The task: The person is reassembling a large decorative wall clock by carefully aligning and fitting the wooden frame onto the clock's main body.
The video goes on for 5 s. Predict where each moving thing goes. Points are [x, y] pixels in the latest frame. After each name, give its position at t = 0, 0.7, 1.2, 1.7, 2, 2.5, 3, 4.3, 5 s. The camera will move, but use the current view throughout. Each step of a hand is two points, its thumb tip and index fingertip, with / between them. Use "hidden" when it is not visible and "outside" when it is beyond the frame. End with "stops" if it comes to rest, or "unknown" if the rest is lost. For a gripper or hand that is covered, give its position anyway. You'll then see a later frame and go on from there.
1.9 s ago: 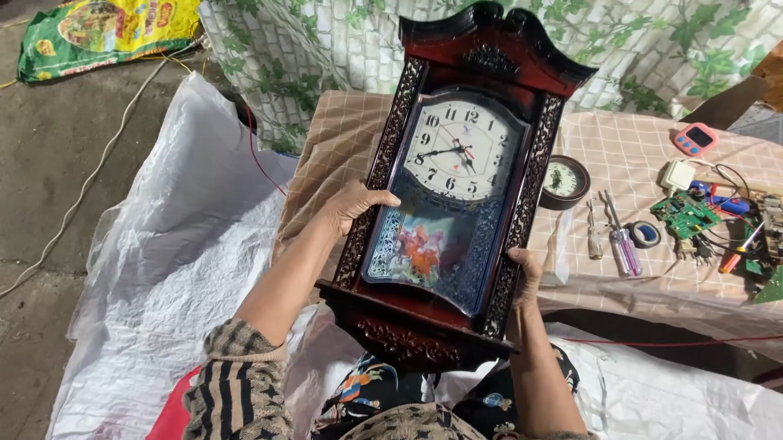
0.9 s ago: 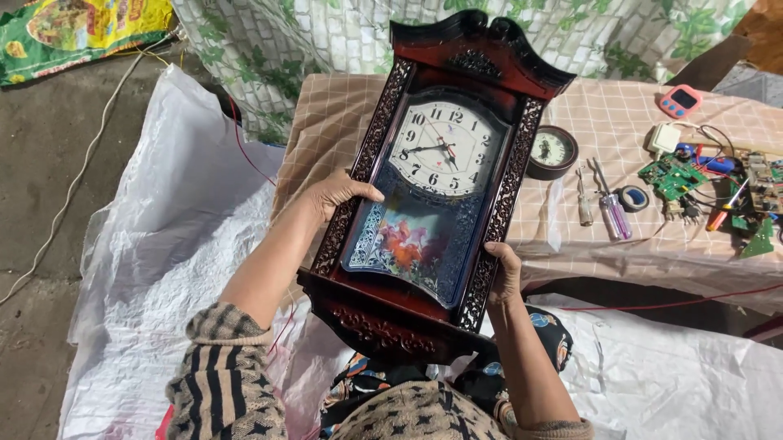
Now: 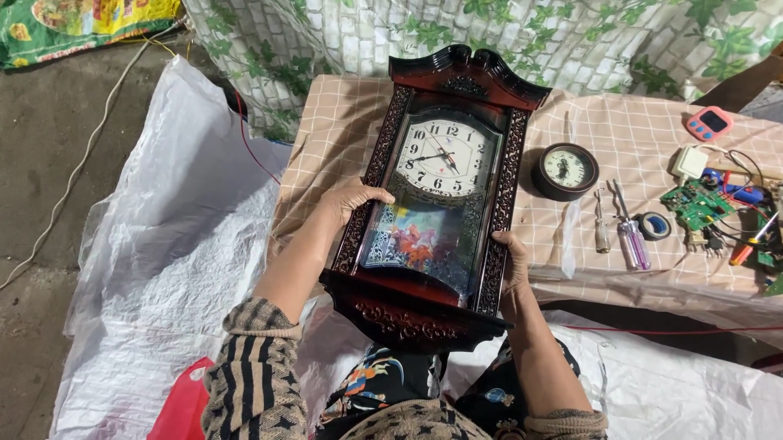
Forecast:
dark red carved wooden clock frame: [432, 200] [429, 200] [431, 199] [431, 199] [434, 201] [432, 198] [454, 186] [512, 187] [440, 216]
left hand: [391, 197]/[380, 191] [391, 195]/[385, 190] [398, 197]/[383, 198] [390, 200]/[368, 196] [396, 198]/[372, 195] [395, 198]/[375, 192] [397, 190]/[380, 174] unknown
right hand: [500, 238]/[498, 231] [498, 231]/[495, 230] [493, 210]/[495, 219] [494, 218]/[492, 221] [494, 218]/[498, 225] [500, 218]/[500, 224] [526, 216]/[517, 216] [629, 240]/[669, 221] [488, 248]/[503, 253]

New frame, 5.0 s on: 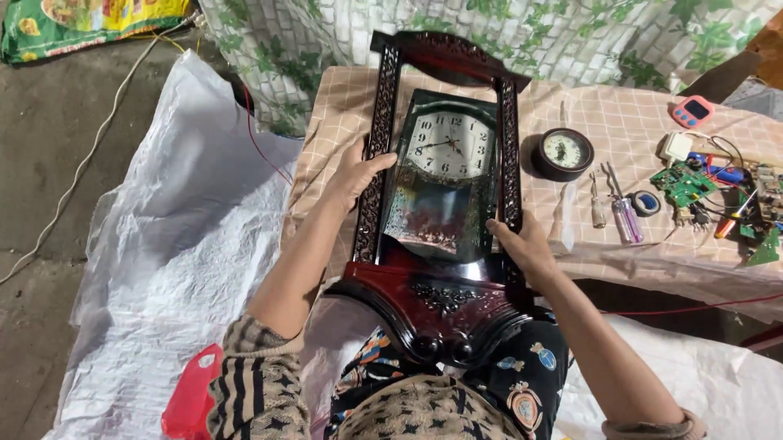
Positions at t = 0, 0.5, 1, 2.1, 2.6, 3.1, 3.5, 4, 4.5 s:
left hand: [410, 157]/[378, 135] [396, 164]/[367, 152] [398, 165]/[371, 154] [395, 167]/[369, 155] [395, 166]/[385, 154] [400, 169]/[373, 154] [394, 161]/[371, 156] [389, 156]/[371, 156] [390, 154]/[371, 154]
right hand: [486, 219]/[501, 225] [477, 212]/[498, 215] [474, 214]/[491, 217] [474, 217]/[495, 213] [475, 222]/[492, 219] [477, 217]/[493, 210] stops

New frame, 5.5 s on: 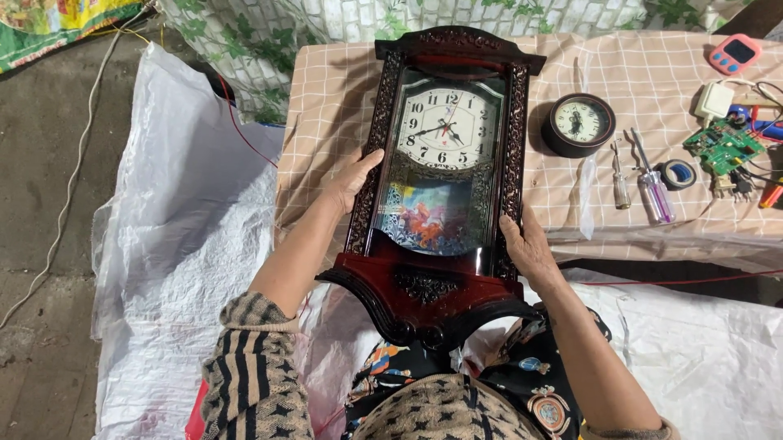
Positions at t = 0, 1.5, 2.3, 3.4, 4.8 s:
left hand: [390, 153]/[365, 151] [398, 151]/[363, 144] [415, 157]/[357, 143] [394, 160]/[358, 142] [431, 155]/[381, 129]
right hand: [499, 215]/[512, 195] [510, 211]/[510, 206] [511, 195]/[499, 199] [521, 169]/[488, 182] [523, 170]/[500, 172]

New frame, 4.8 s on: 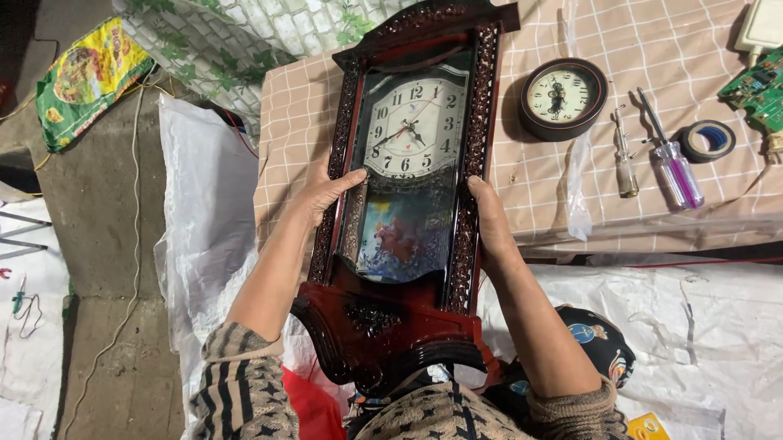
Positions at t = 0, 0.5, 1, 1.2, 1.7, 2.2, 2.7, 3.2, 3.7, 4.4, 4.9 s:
dark red carved wooden clock frame: [401, 183] [401, 182] [394, 180] [391, 180] [386, 171] [389, 172] [400, 183] [415, 188] stops
clock body with white dial and colorful picture: [403, 180] [402, 178] [393, 179] [391, 178] [387, 168] [390, 169] [400, 177] [414, 182] stops
left hand: [380, 170]/[339, 145] [369, 166]/[329, 142] [365, 167]/[335, 134] [378, 158]/[339, 123] [383, 156]/[334, 123] [388, 157]/[330, 123] [330, 152]/[329, 146] [338, 158]/[329, 152] [328, 157]/[323, 152] stops
right hand: [462, 179]/[460, 173] [476, 170]/[469, 168] [491, 179]/[458, 178] [484, 178]/[450, 175] [466, 183]/[448, 169] [475, 179]/[452, 170] [500, 182]/[469, 182] [511, 174]/[496, 168] [510, 183]/[491, 175] [505, 185]/[496, 177] [502, 179]/[485, 172]

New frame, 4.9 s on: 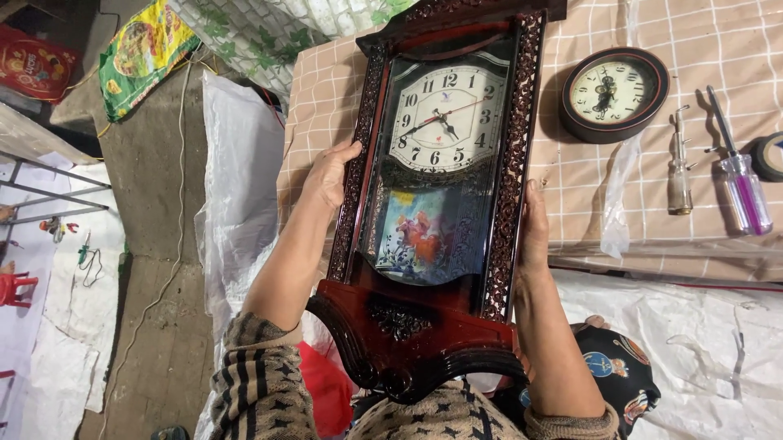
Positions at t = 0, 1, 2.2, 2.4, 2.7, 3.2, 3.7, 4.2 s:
dark red carved wooden clock frame: [436, 180] [444, 180] [439, 192] [435, 183] [416, 156] [405, 146] [400, 150] [400, 152]
clock body with white dial and colorful picture: [437, 174] [443, 173] [439, 182] [435, 176] [416, 150] [405, 141] [400, 146] [400, 149]
left hand: [358, 147]/[348, 142] [356, 156]/[354, 157] [369, 195]/[364, 192] [365, 189]/[370, 183] [344, 168]/[344, 165] [341, 156]/[342, 162] [345, 158]/[326, 159] [341, 162]/[336, 167]
right hand: [531, 182]/[513, 172] [533, 174]/[526, 171] [522, 178]/[548, 170] [522, 173]/[545, 163] [502, 146]/[520, 134] [476, 133]/[501, 125] [467, 133]/[501, 127] [468, 133]/[500, 131]

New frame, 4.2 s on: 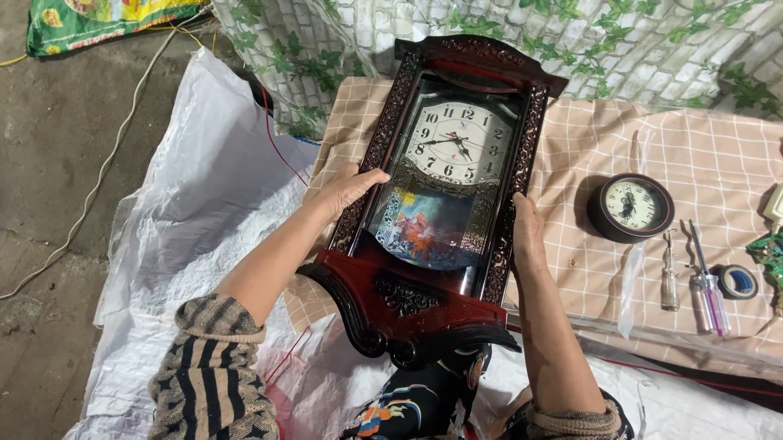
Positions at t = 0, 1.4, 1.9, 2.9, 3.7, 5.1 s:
left hand: [384, 181]/[366, 184] [395, 189]/[371, 184] [389, 184]/[369, 180] [391, 192]/[362, 162] [376, 196]/[361, 178] [374, 207]/[353, 172]
right hand: [517, 190]/[529, 196] [516, 199]/[523, 204] [517, 202]/[532, 212] [515, 202]/[523, 208] [506, 238]/[521, 215] [505, 271]/[504, 252]

